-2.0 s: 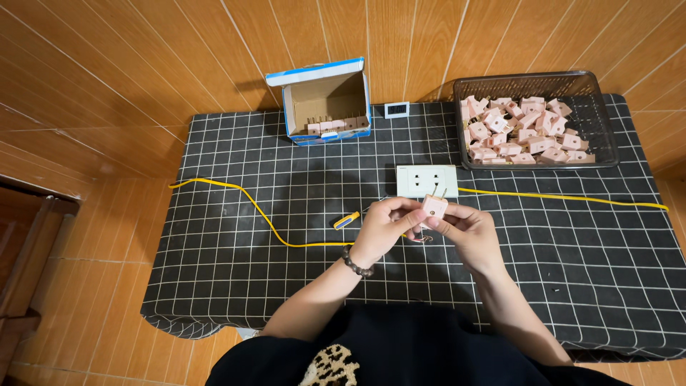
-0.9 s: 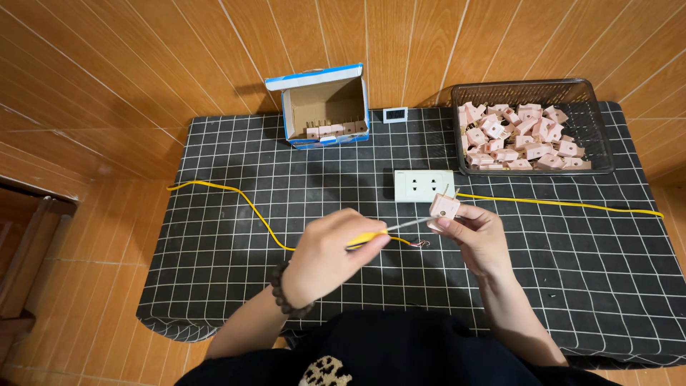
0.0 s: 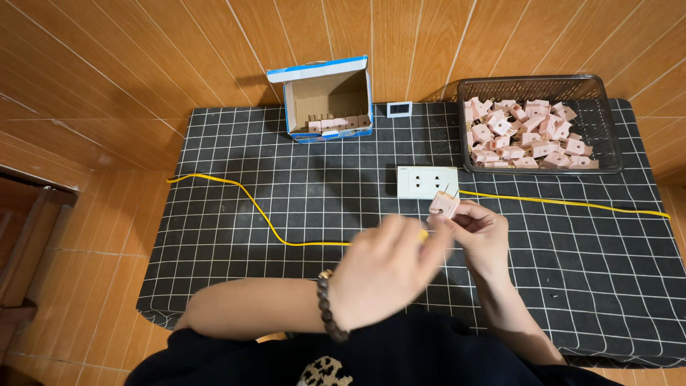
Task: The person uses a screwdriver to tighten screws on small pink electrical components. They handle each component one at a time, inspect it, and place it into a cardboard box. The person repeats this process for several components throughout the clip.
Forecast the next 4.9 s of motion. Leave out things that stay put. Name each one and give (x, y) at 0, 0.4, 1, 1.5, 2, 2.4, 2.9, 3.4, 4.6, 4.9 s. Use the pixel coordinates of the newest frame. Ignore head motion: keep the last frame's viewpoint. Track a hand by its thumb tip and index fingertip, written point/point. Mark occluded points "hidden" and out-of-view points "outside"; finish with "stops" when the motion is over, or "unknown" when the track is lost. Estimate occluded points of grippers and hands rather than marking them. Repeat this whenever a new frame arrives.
pink plug: (444, 206) (446, 207) (449, 204) (451, 202) (456, 204) (447, 198) (453, 201) (453, 202) (470, 197) (459, 197)
yellow-handled screwdriver: (423, 234) hidden hidden hidden hidden (431, 216) hidden hidden (406, 214) (357, 202)
left hand: (428, 235)/(439, 221) (441, 248)/(478, 256) (438, 231)/(494, 236) (436, 237)/(497, 239) (452, 215)/(464, 169) (445, 220)/(474, 189) (433, 216)/(496, 223) (433, 228)/(494, 245) (399, 223)/(419, 213) (356, 210)/(363, 199)
right hand: (440, 221)/(443, 207) (443, 219)/(445, 209) (445, 218)/(450, 205) (449, 217)/(451, 204) (447, 216)/(451, 203) (446, 217)/(450, 203) (445, 215)/(449, 205) (446, 215)/(449, 202) (458, 210)/(478, 199) (447, 210)/(456, 201)

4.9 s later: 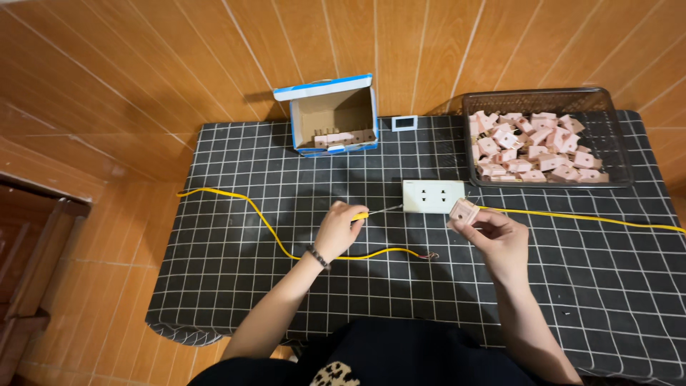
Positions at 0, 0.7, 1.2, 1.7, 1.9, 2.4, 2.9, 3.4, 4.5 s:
pink plug: (463, 212) (387, 182) hidden hidden hidden (309, 141) stops
yellow-handled screwdriver: (361, 216) (360, 213) (360, 213) (360, 213) (360, 213) (360, 213) (351, 227) (344, 226) (352, 211)
left hand: (360, 223)/(367, 212) (378, 181)/(382, 177) (323, 116)/(321, 128) (324, 118)/(325, 125) (323, 125)/(320, 129) (374, 220)/(367, 212) (353, 238)/(351, 223) (346, 235)/(343, 223) (349, 227)/(354, 209)
right hand: (452, 225)/(460, 215) (413, 237)/(419, 217) (423, 238)/(419, 237) (424, 241)/(422, 239) (424, 240)/(421, 239) (443, 233)/(440, 230) (503, 149)/(513, 134) (505, 144)/(508, 133) (484, 176)/(462, 165)

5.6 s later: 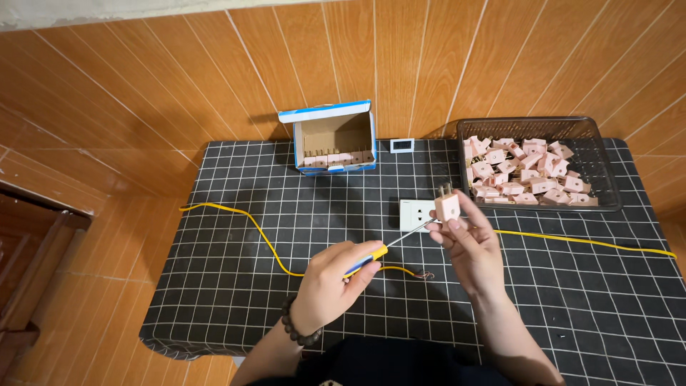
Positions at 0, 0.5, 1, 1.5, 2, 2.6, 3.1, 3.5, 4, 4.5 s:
yellow-handled screwdriver: (376, 253) (380, 250) (382, 253) (391, 255) (391, 246) (379, 248) (378, 241) (379, 238) (382, 238) (388, 238)
pink plug: (447, 207) (428, 214) (439, 216) (436, 219) (455, 219) (446, 228) (439, 221) (435, 224) (438, 229) (445, 233)
left hand: (377, 266)/(380, 244) (383, 260)/(385, 240) (386, 261)/(388, 247) (397, 261)/(395, 248) (387, 243)/(385, 248) (370, 241)/(377, 241) (369, 235)/(379, 242) (370, 233)/(375, 236) (374, 230)/(379, 237) (388, 237)/(390, 226)
right hand: (450, 227)/(456, 192) (440, 222)/(422, 225) (452, 216)/(425, 216) (447, 225)/(423, 221) (460, 227)/(442, 216) (451, 240)/(439, 228) (444, 232)/(431, 220) (441, 234)/(431, 222) (443, 237)/(432, 229) (451, 240)/(439, 233)

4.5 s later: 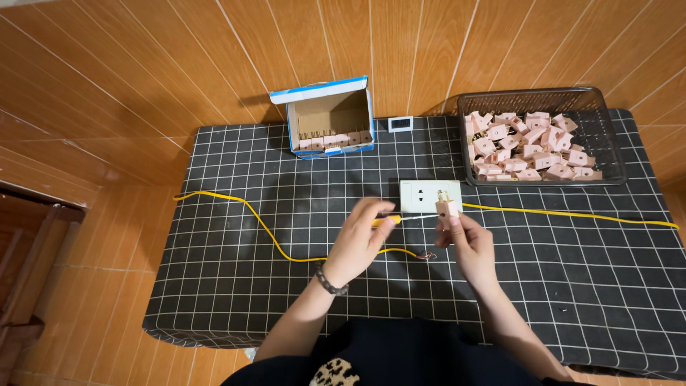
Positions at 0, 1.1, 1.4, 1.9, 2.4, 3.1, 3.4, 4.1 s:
yellow-handled screwdriver: (391, 220) (383, 230) (379, 232) (369, 233) stops
pink plug: (447, 212) (432, 223) (428, 224) (428, 224) (431, 225) (426, 227) (417, 228) (419, 226)
left hand: (390, 218)/(391, 207) (381, 222)/(384, 232) (384, 233)/(384, 228) (372, 239)/(376, 229) (372, 235)/(374, 224) (431, 242)/(429, 217) (419, 238)/(422, 221) (419, 239)/(425, 227)
right hand: (453, 219)/(441, 212) (433, 228)/(427, 222) (427, 229)/(427, 221) (427, 235)/(432, 220) (441, 219)/(433, 228) (431, 227)/(425, 223) (441, 231)/(435, 226) (439, 233)/(434, 228)

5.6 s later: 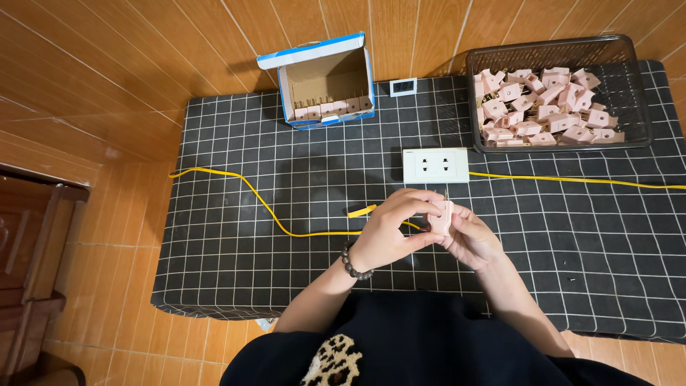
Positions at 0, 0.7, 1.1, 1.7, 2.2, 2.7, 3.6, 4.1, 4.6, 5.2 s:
yellow-handled screwdriver: (367, 209) (368, 206) (357, 215) (418, 254) (415, 242) (409, 235) (393, 218) (384, 212) (366, 208) (363, 221)
pink plug: (441, 217) (473, 213) (471, 213) (471, 219) (466, 213) (453, 211) (453, 205) (440, 197) (431, 200) (429, 200)
left hand: (443, 237)/(441, 213) (364, 214)/(368, 202) (361, 222)/(364, 207) (411, 252)/(424, 238) (406, 244)/(416, 230) (413, 223)/(399, 219) (388, 191)/(389, 194) (379, 186)/(383, 197) (367, 205)/(369, 195) (426, 217)/(433, 187)
right hand: (453, 217)/(432, 207) (487, 215)/(454, 194) (485, 216)/(455, 193) (485, 222)/(458, 197) (480, 218)/(457, 192) (464, 218)/(451, 193) (461, 209)/(454, 188) (446, 199)/(443, 184) (428, 205)/(436, 189) (418, 206)/(428, 191)

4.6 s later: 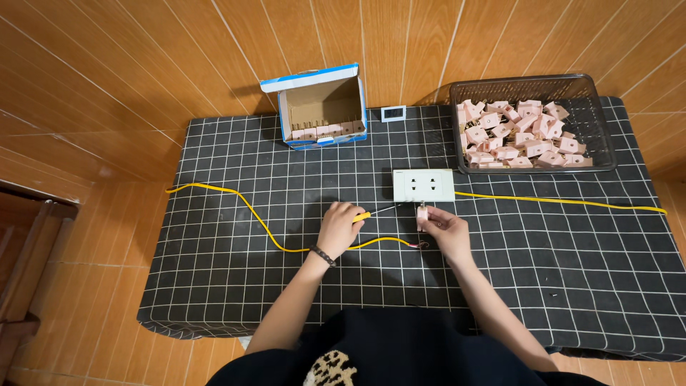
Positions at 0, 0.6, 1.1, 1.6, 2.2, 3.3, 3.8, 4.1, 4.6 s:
pink plug: (422, 218) (420, 217) (432, 213) (442, 213) (454, 218) (456, 219) (458, 218) (441, 213) (435, 230)
pink plug cover half: hidden hidden (403, 216) (391, 222) (393, 226) (372, 192) (372, 192) hidden hidden
small brass plug pin: hidden hidden (423, 209) (423, 209) (423, 209) (423, 209) (423, 209) (411, 197) (421, 216)
left hand: (361, 222)/(363, 212) (417, 234)/(424, 204) (408, 230)/(406, 204) (390, 236)/(393, 215) (392, 239)/(394, 218) (423, 214)/(420, 212) (422, 213)/(421, 215) (400, 201)/(403, 192) (412, 216)/(420, 212)
right hand: (419, 222)/(427, 208) (410, 223)/(419, 208) (426, 211)/(426, 206) (439, 212)/(440, 203) (462, 214)/(450, 213) (464, 216)/(452, 216) (462, 215)/(450, 211) (446, 215)/(432, 200) (434, 241)/(422, 214)

